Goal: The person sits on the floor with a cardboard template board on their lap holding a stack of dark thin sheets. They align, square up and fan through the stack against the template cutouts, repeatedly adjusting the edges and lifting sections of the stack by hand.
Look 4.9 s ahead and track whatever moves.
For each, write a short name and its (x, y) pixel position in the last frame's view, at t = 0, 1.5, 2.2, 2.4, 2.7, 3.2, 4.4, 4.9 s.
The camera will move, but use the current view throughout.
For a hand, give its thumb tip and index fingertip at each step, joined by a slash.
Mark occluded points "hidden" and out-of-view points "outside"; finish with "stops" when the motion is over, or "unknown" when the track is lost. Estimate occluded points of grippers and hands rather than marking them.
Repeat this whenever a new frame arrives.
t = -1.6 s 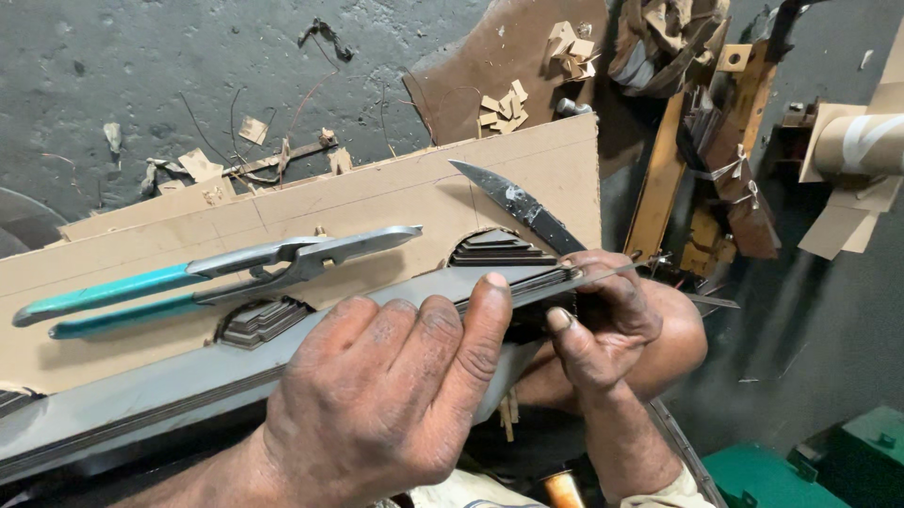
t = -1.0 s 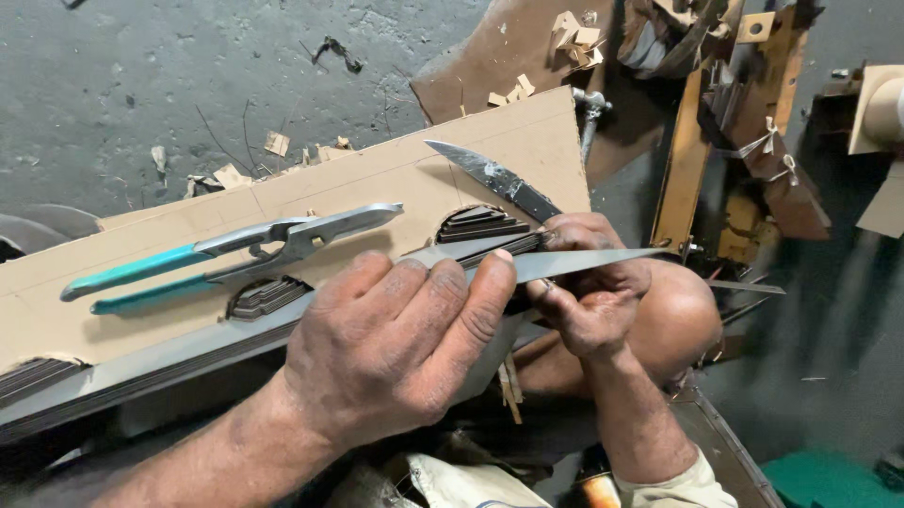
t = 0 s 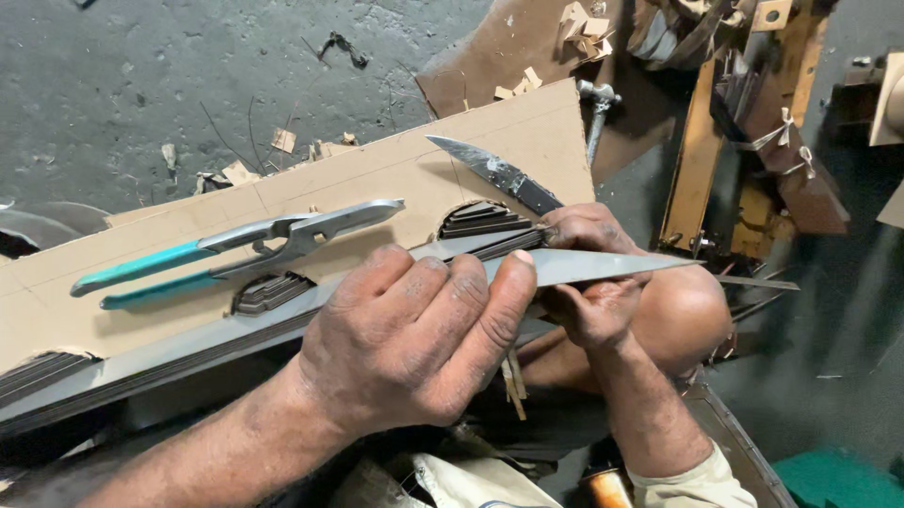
grey pointed metal sheet: (275, 341) (311, 323) (340, 311) (321, 316) (300, 321) (290, 321) (285, 320) (266, 326)
left hand: (488, 306)/(515, 246) (192, 378)/(182, 375) (162, 373)/(158, 346) (169, 356)/(168, 332) (154, 390)/(146, 389) (147, 400)/(153, 377) (153, 380)/(151, 368) (140, 390)/(141, 377)
right hand: (542, 281)/(556, 244) (547, 257)/(551, 239) (606, 238)/(599, 236) (587, 260)/(576, 255) (563, 264)/(555, 253) (560, 248)/(556, 250) (549, 246)/(544, 247) (511, 253)/(493, 251)

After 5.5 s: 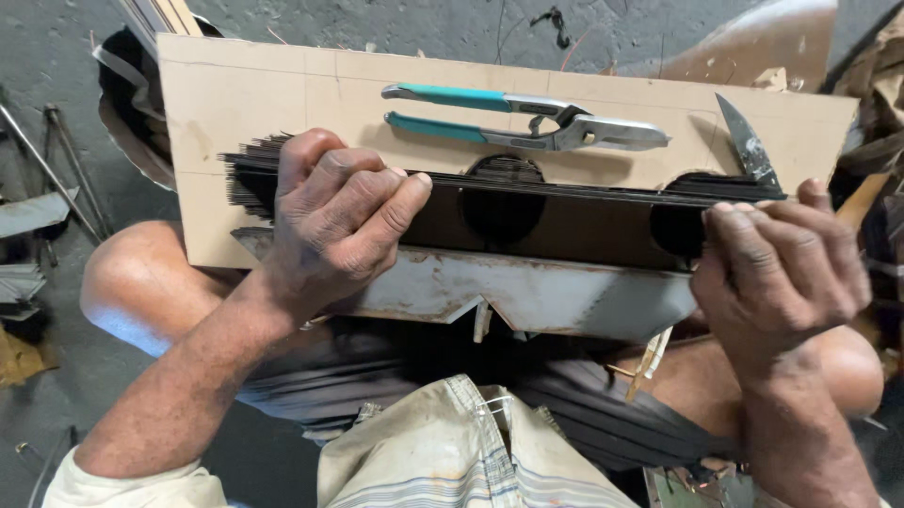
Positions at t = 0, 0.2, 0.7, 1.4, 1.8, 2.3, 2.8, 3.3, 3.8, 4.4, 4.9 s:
rust-stained notched metal sheet: (486, 278) (486, 278) (487, 273) (496, 262) (488, 263) (476, 245) (435, 240) (444, 173) (442, 170) (441, 185) (436, 217)
left hand: (401, 195)/(427, 180) (401, 194)/(429, 183) (461, 313)/(471, 254) (466, 308)/(476, 245) (461, 322)/(480, 250) (251, 251)/(214, 238) (258, 246)/(181, 197) (267, 220)/(142, 145) (265, 214)/(178, 138) (262, 218)/(170, 133) (167, 183)/(199, 168)
right hand: (730, 223)/(721, 210) (727, 221)/(715, 214) (506, 335)/(513, 283) (517, 324)/(513, 271) (514, 324)/(520, 272) (556, 267)/(538, 234) (399, 258)/(354, 206) (366, 194)/(339, 142) (347, 192)/(305, 140) (325, 179)/(291, 143) (540, 236)/(525, 192)

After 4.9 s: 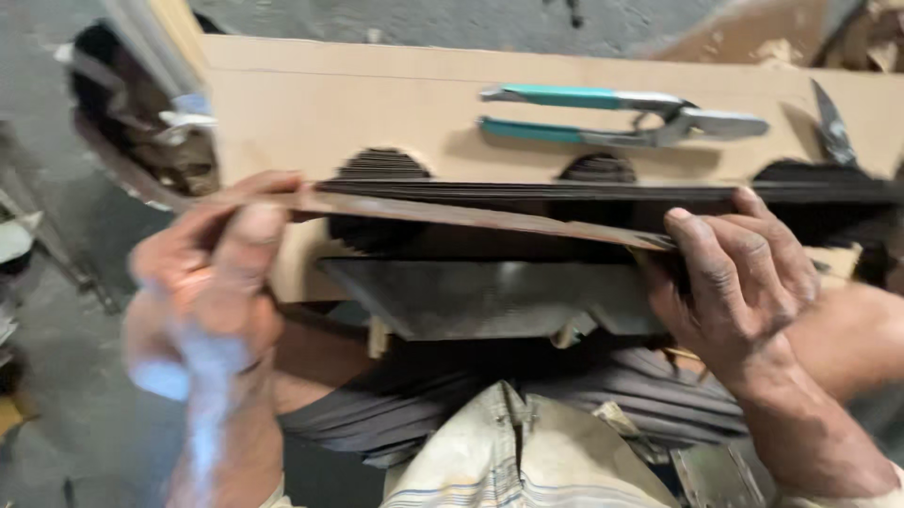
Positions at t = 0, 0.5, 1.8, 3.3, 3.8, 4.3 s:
rust-stained notched metal sheet: (544, 226) (588, 215) (597, 212) (604, 209) (608, 208) (619, 196)
left hand: (263, 217)/(277, 192) (259, 224)/(263, 197) (316, 220)/(289, 196) (346, 203)/(270, 145) (356, 206)/(293, 146) (412, 210)/(423, 195)
right hand: (658, 238)/(668, 196) (704, 224)/(731, 178) (718, 210)/(713, 177) (757, 244)/(744, 214) (748, 246)/(741, 211) (804, 206)/(812, 187)

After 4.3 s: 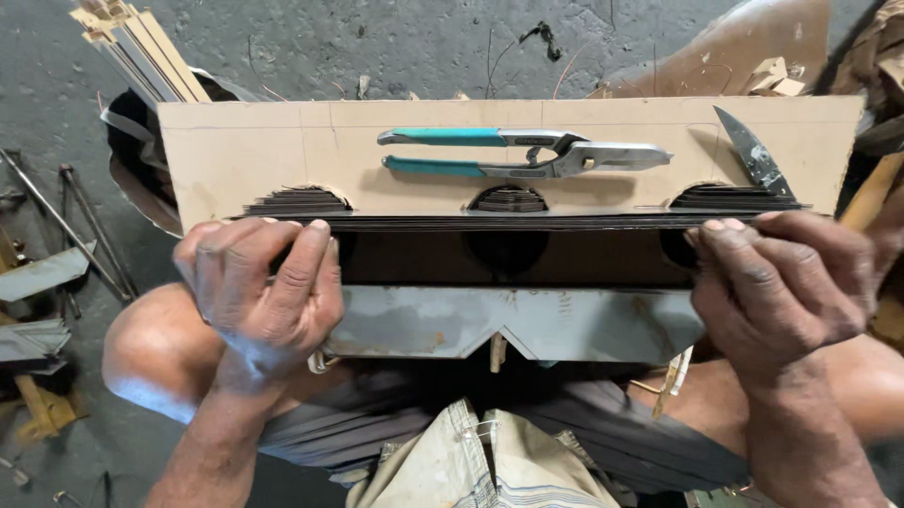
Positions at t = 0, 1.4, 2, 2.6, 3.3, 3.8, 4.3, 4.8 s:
grey notched metal sheet with rust specks: (499, 312) (500, 312) (507, 310) (510, 323) (536, 260) (544, 267) (541, 271) (595, 254)
left hand: (317, 245)/(317, 232) (468, 361)/(478, 290) (477, 360)/(479, 278) (459, 335)/(479, 319) (654, 257)/(714, 219) (708, 279)/(748, 238) (688, 290)/(733, 259) (677, 263)/(723, 225)
right hand: (710, 234)/(706, 216) (531, 351)/(532, 295) (527, 349)/(524, 276) (775, 336)/(797, 325) (786, 284)/(832, 251) (779, 276)/(818, 245) (884, 327)/(865, 297) outside

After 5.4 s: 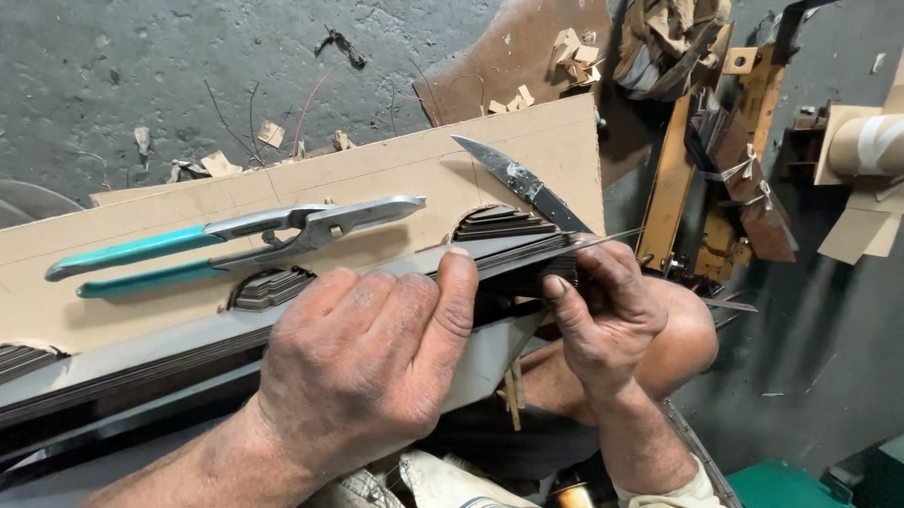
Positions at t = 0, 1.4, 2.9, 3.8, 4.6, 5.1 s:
grey notched metal sheet with rust specks: (240, 373) (241, 363) (272, 356) (319, 344) (270, 368) (331, 318)
left hand: (438, 300)/(455, 250) (435, 293)/(453, 235) (470, 305)/(504, 251) (488, 297)/(517, 249) (152, 386)/(165, 375) (143, 383)/(153, 349)
right hand: (552, 288)/(578, 255) (562, 289)/(580, 253) (551, 289)/(567, 254) (584, 271)/(585, 251) unknown

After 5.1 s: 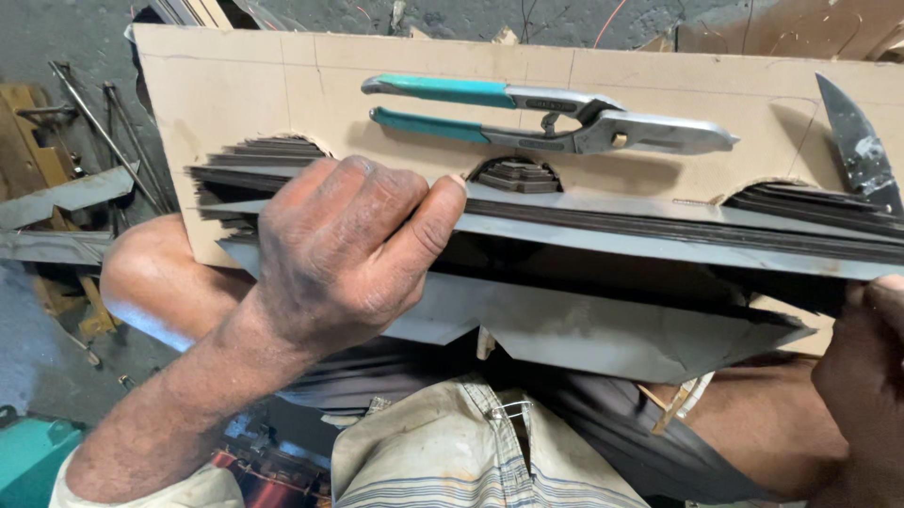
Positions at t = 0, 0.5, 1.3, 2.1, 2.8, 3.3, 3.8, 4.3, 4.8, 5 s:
grey notched metal sheet with rust specks: (544, 234) (543, 233) (519, 209) hidden hidden hidden hidden hidden hidden hidden
clean grey notched metal sheet: (487, 305) (487, 305) (487, 305) (511, 255) (520, 258) (517, 262) (455, 245) (516, 263) (505, 204) (502, 203)
left hand: (420, 210)/(452, 181) (439, 197)/(469, 171) (386, 215)/(407, 199) (445, 337)/(450, 269) (445, 341)/(452, 262) (444, 343)/(468, 292) (215, 305)/(166, 282) (225, 270)/(173, 243) (268, 230)/(132, 161) (257, 224)/(132, 159)
right hand: (848, 313)/(838, 313) (855, 323)/(848, 312) (806, 276)/(802, 253) (511, 349)/(521, 296) (510, 351)/(516, 304) (506, 356)/(508, 292) (571, 316)/(595, 302) (388, 288)/(338, 243) (326, 211)/(291, 170) (331, 207)/(287, 159)

